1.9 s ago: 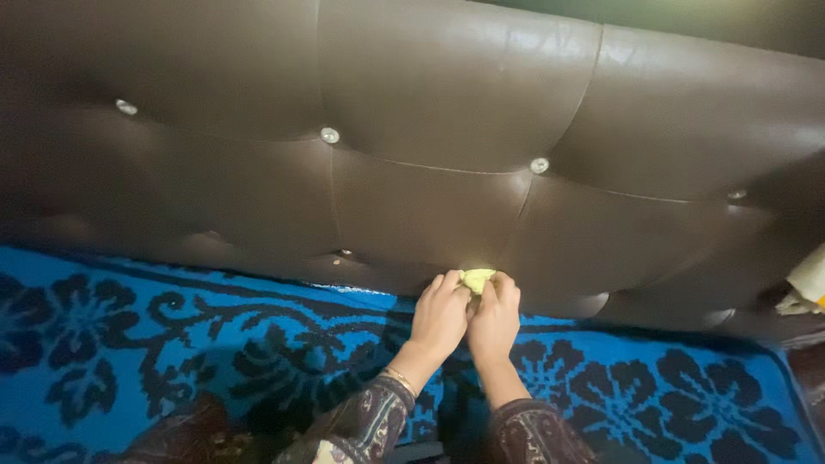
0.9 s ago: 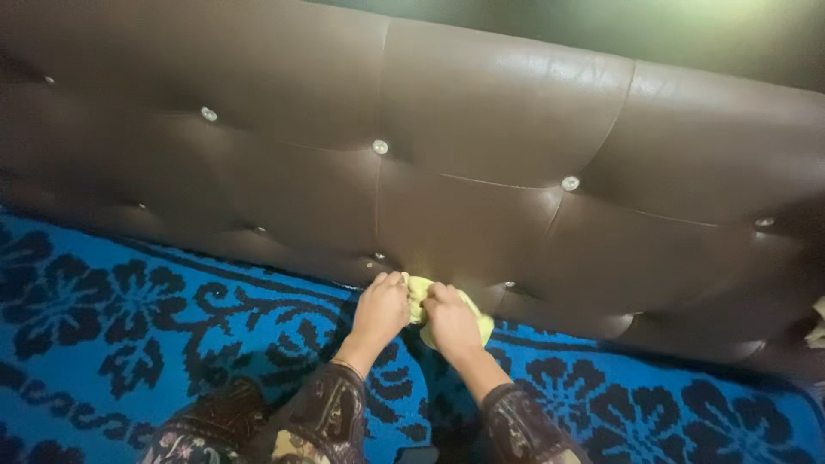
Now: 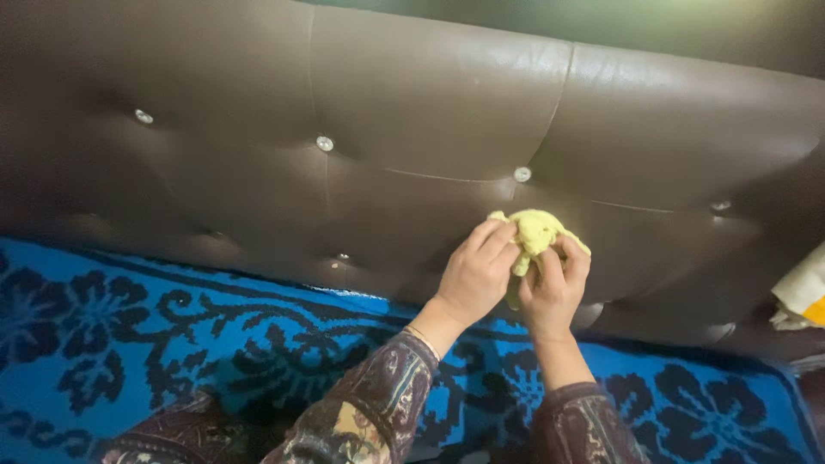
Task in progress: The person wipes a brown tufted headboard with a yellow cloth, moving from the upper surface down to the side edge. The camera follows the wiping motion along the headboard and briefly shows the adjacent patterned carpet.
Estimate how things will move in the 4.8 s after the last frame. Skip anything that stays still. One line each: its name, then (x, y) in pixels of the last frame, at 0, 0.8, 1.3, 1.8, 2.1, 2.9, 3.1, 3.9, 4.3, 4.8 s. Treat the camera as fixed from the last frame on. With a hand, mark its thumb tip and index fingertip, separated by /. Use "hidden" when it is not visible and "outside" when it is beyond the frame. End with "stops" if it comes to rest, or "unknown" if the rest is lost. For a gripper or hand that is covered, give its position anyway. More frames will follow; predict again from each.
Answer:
yellow cloth: (534, 236) (615, 234) (645, 247) (615, 243) (643, 250) (600, 256) (605, 256) (615, 258) (610, 258) (620, 262)
left hand: (509, 256)/(515, 246) (528, 250)/(549, 204) stops
right hand: (532, 261)/(536, 245) (585, 237)/(633, 212) (607, 256)/(661, 220) (586, 248)/(625, 211) (614, 255)/(668, 226) (578, 264)/(616, 231) (580, 265)/(619, 232) (591, 270)/(632, 236) (585, 274)/(622, 238) (595, 273)/(635, 241)

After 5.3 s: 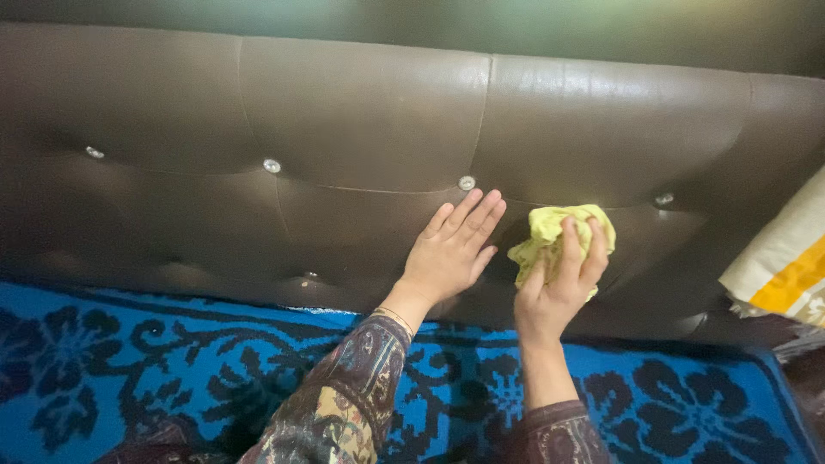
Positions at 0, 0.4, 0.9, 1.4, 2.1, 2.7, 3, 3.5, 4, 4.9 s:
yellow cloth: (561, 241) (546, 238) (545, 236) (547, 234) (566, 227) (548, 221) (569, 218) (592, 200) (560, 131) (671, 21)
right hand: (544, 253)/(567, 220) (529, 254)/(548, 219) (529, 251)/(550, 216) (534, 252)/(555, 213) (553, 241)/(583, 203) (535, 237)/(559, 195) (558, 228)/(589, 190) (585, 212)/(623, 181) (494, 139)/(498, 88) (580, 7)/outside

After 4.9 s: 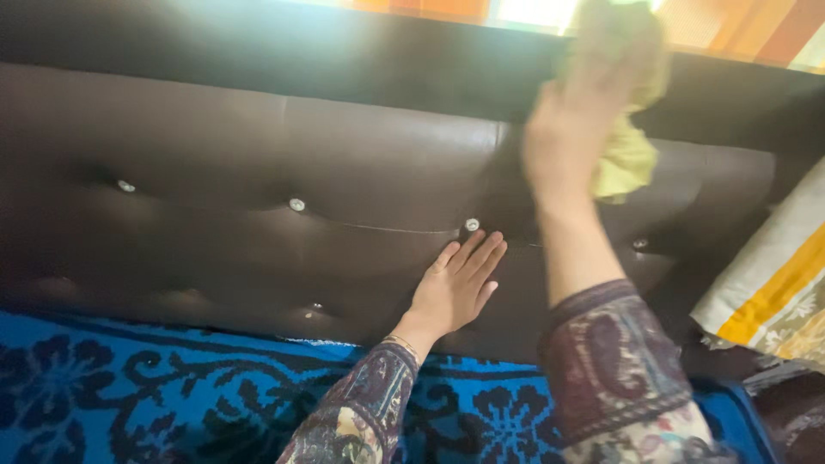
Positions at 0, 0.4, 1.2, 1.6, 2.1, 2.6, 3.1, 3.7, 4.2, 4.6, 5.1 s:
yellow cloth: (621, 103) (484, 52) (624, 94) (455, 95) (600, 128) (456, 146) (561, 185) (594, 248) (571, 246) (488, 325) (503, 334)
left hand: (493, 286)/(500, 243) (493, 283)/(501, 243) (493, 286)/(505, 245) (482, 289)/(492, 253) (484, 281)/(494, 240) (487, 281)/(494, 243) (465, 277)/(471, 235) (465, 271)/(471, 228) (512, 278)/(535, 246) (458, 341)/(467, 320) (454, 344)/(465, 331)
right hand: (553, 89)/(600, 34) (437, 67)/(416, 22) (615, 27)/(617, 33) (386, 99)/(357, 45) (616, 163)/(611, 133) (421, 191)/(401, 152) (558, 213)/(567, 206) (594, 256)/(617, 236) (549, 265)/(564, 242) (469, 323)/(482, 320) (512, 336)/(529, 332)

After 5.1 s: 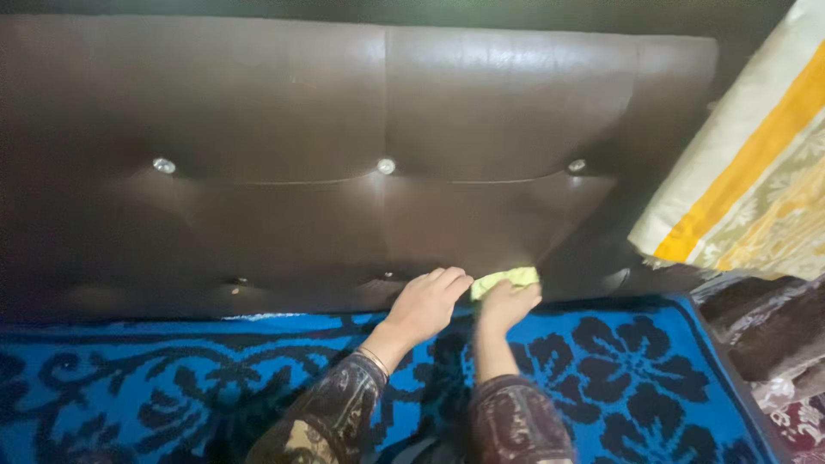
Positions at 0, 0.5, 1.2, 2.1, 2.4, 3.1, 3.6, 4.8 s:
yellow cloth: (505, 280) (486, 256) (402, 249) (412, 141) (411, 56) (352, 251) (242, 203) (467, 189)
left hand: (456, 297)/(469, 282) (463, 271)/(478, 237) (371, 262)/(388, 234) (361, 178)/(380, 130) (392, 67)/outside (315, 274)/(332, 248) (249, 226)/(196, 180) (449, 231)/(462, 182)
right hand: (515, 281)/(533, 277) (488, 263)/(501, 239) (407, 279)/(408, 243) (421, 169)/(399, 133) (414, 100)/outside (361, 268)/(337, 241) (258, 248)/(218, 206) (480, 208)/(481, 179)

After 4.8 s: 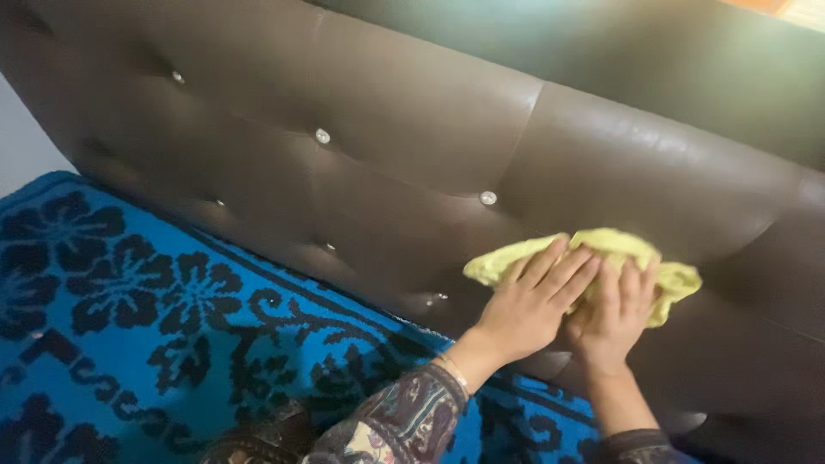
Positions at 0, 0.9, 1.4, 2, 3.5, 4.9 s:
yellow cloth: (590, 267) (535, 319) (482, 291) (481, 276) (458, 194) (452, 195)
left hand: (566, 298)/(591, 259) (514, 340)/(551, 318) (465, 310)/(482, 278) (457, 278)/(464, 246) (434, 226)/(432, 193) (433, 224)/(431, 192)
right hand: (595, 287)/(605, 262) (545, 352)/(558, 324) (502, 322)/(492, 283) (481, 300)/(507, 263) (434, 217)/(434, 188) (431, 219)/(431, 190)

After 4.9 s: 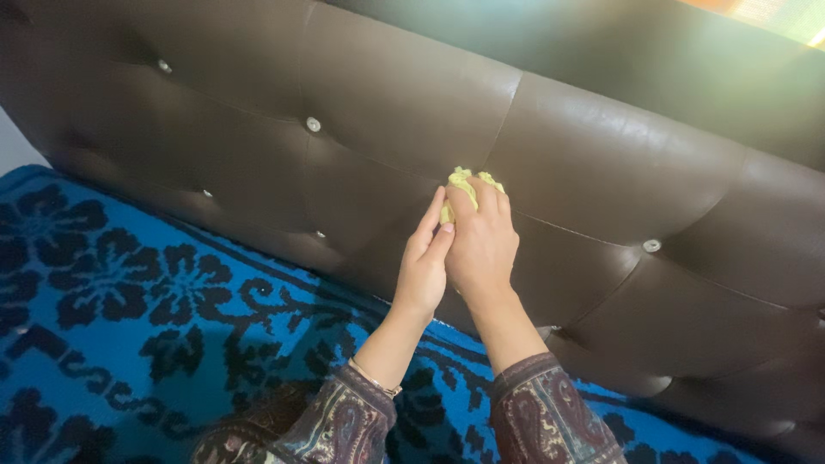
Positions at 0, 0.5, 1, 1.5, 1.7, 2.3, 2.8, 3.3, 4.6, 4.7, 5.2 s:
yellow cloth: (469, 195) (469, 195) (473, 198) (605, 96) (577, 108) (722, 168) (592, 110) (664, 138) (612, 270) (610, 269) (619, 268)
left hand: (450, 223)/(446, 190) (450, 224)/(444, 190) (454, 224)/(449, 192) (469, 219)/(473, 187) (471, 223)/(473, 188) (473, 221)/(476, 185) (497, 232)/(493, 188) (594, 191)/(618, 113) (610, 222)/(615, 140) (608, 219)/(610, 144) (607, 216)/(593, 166)
right hand: (447, 218)/(449, 189) (447, 216)/(450, 187) (454, 218)/(454, 190) (557, 129)/(590, 71) (539, 143)/(559, 96) (710, 163)/(729, 132) (554, 126)/(551, 79) (646, 154)/(645, 120) (566, 298)/(580, 261) (568, 297)/(582, 260) (564, 301)/(591, 268)

